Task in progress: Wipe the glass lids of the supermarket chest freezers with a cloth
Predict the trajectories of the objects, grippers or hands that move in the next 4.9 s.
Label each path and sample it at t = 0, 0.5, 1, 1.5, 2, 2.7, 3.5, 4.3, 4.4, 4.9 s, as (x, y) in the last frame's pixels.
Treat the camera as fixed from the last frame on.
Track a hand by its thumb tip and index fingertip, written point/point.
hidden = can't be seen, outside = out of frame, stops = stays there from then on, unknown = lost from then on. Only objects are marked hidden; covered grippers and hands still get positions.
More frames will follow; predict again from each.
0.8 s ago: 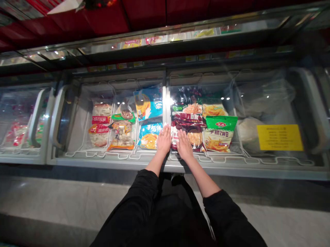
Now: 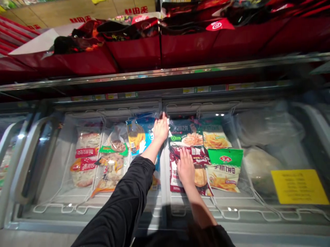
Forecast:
white cloth: (166, 121) (170, 156) (169, 159) (170, 135) (172, 127) (175, 133) (175, 146) (177, 125) (171, 128) (177, 140)
left hand: (169, 124)/(167, 114) (174, 163)/(174, 152) (159, 165)/(161, 154) (163, 164)/(163, 152) stops
right hand: (182, 161)/(183, 150) (182, 165)/(183, 153) (169, 165)/(167, 152) (170, 143)/(168, 134) (171, 136)/(167, 126) (175, 144)/(171, 134) (180, 157)/(171, 150) (179, 135)/(173, 125) (173, 138)/(166, 130) (179, 152)/(172, 142)

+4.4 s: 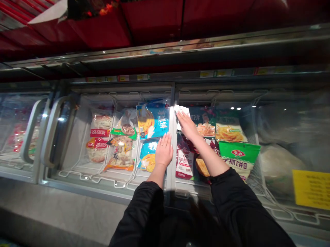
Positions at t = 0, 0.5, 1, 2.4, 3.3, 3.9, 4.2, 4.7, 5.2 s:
white cloth: (182, 113) (188, 125) (198, 138) (184, 192) (178, 209) (194, 227) (223, 240) outside outside
left hand: (172, 146)/(173, 135) (172, 147)/(172, 137) (171, 148)/(172, 139) (171, 154)/(172, 144) (172, 212)/(174, 199) (181, 238)/(181, 219) outside/(213, 233) outside/(229, 242) outside/(259, 246)
right hand: (184, 124)/(177, 114) (189, 139)/(183, 128) (197, 148)/(193, 136) (190, 195)/(182, 184) (183, 229)/(173, 213) outside/(190, 233) outside/(215, 239) outside outside

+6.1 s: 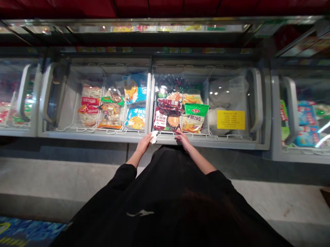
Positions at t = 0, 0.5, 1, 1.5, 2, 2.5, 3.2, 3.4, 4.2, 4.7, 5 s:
white cloth: (154, 137) (170, 126) (178, 113) (184, 99) (186, 85) (185, 74) (187, 74) (190, 72) (197, 71) (205, 72) (217, 86)
left hand: (150, 142)/(155, 137) (170, 130)/(174, 122) (177, 118)/(180, 110) (179, 103)/(184, 93) (185, 91)/(188, 83) (187, 79)/(187, 72) (188, 80)/(191, 73) (192, 79)/(194, 70) (196, 76)/(200, 69) (205, 78)/(209, 69) (214, 91)/(220, 84)
right hand: (178, 136)/(176, 132) (184, 130)/(181, 124) (189, 119)/(187, 111) (189, 110)/(187, 101) (194, 104)/(194, 92) (198, 101)/(197, 92) (201, 102)/(198, 93) (202, 103)/(198, 93) (206, 99)/(203, 91) (222, 98)/(223, 91) (222, 98)/(223, 91)

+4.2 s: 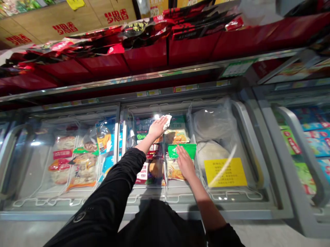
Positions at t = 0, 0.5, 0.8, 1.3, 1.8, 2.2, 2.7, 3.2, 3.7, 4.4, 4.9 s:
white cloth: (166, 122) (176, 121) (195, 136) (189, 136) (168, 159) (146, 143) (146, 165) (145, 186) (134, 198) (156, 216) (158, 207)
left hand: (166, 128)/(169, 119) (178, 128)/(181, 118) (192, 143)/(198, 133) (188, 144)/(192, 134) (165, 166)/(171, 156) (151, 152)/(152, 141) (150, 177)/(152, 164) (146, 197)/(148, 183) (137, 209)/(140, 195) (160, 229)/(156, 211) (152, 205)/(146, 195)
right hand: (182, 159)/(176, 147) (203, 153)/(203, 142) (203, 152)/(203, 143) (204, 153)/(204, 143) (183, 167)/(182, 155) (176, 175)/(175, 162) (176, 184)/(175, 171) (171, 204)/(167, 189) (165, 220)/(165, 203) unknown

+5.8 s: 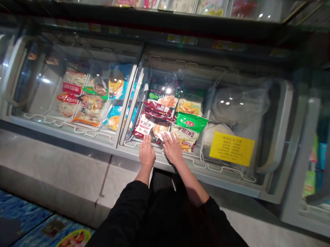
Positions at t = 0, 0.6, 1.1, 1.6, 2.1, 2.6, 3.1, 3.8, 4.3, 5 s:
white cloth: (166, 137) (176, 129) (183, 125) (191, 108) (196, 99) (209, 93) (223, 92) (208, 112) (206, 124) (187, 143)
left hand: (151, 147)/(150, 135) (154, 146)/(151, 135) (173, 124)/(175, 111) (182, 107)/(185, 96) (182, 106)/(185, 95) (181, 106)/(185, 96) (183, 107)/(187, 95) (186, 109)/(189, 97) (184, 111)/(185, 100) (181, 138)/(184, 128)
right hand: (168, 144)/(164, 134) (176, 136)/(171, 127) (185, 132)/(181, 123) (195, 116)/(190, 106) (196, 108)/(195, 97) (205, 101)/(206, 91) (220, 101)/(223, 92) (208, 121)/(209, 111) (204, 131)/(207, 121) (185, 152)/(184, 141)

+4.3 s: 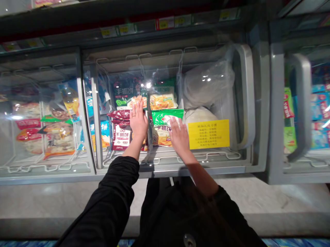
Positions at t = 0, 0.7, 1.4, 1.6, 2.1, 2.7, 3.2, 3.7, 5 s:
white cloth: (172, 123) (159, 149) (165, 146) (175, 150) (181, 149) (200, 148) (208, 142) (216, 113) (196, 91)
left hand: (146, 115)/(142, 104) (152, 145)/(150, 135) (151, 151)/(153, 139) (152, 150)/(152, 139) (153, 150)/(153, 139) (153, 150)/(152, 138) (162, 149)/(162, 137) (187, 123)/(189, 111) (185, 112)/(189, 100)
right hand: (172, 130)/(172, 119) (160, 158)/(154, 148) (164, 155)/(160, 145) (172, 159)/(171, 148) (177, 159)/(177, 147) (194, 159)/(198, 147) (203, 152)/(207, 140) (213, 124)/(213, 112) (198, 100)/(193, 90)

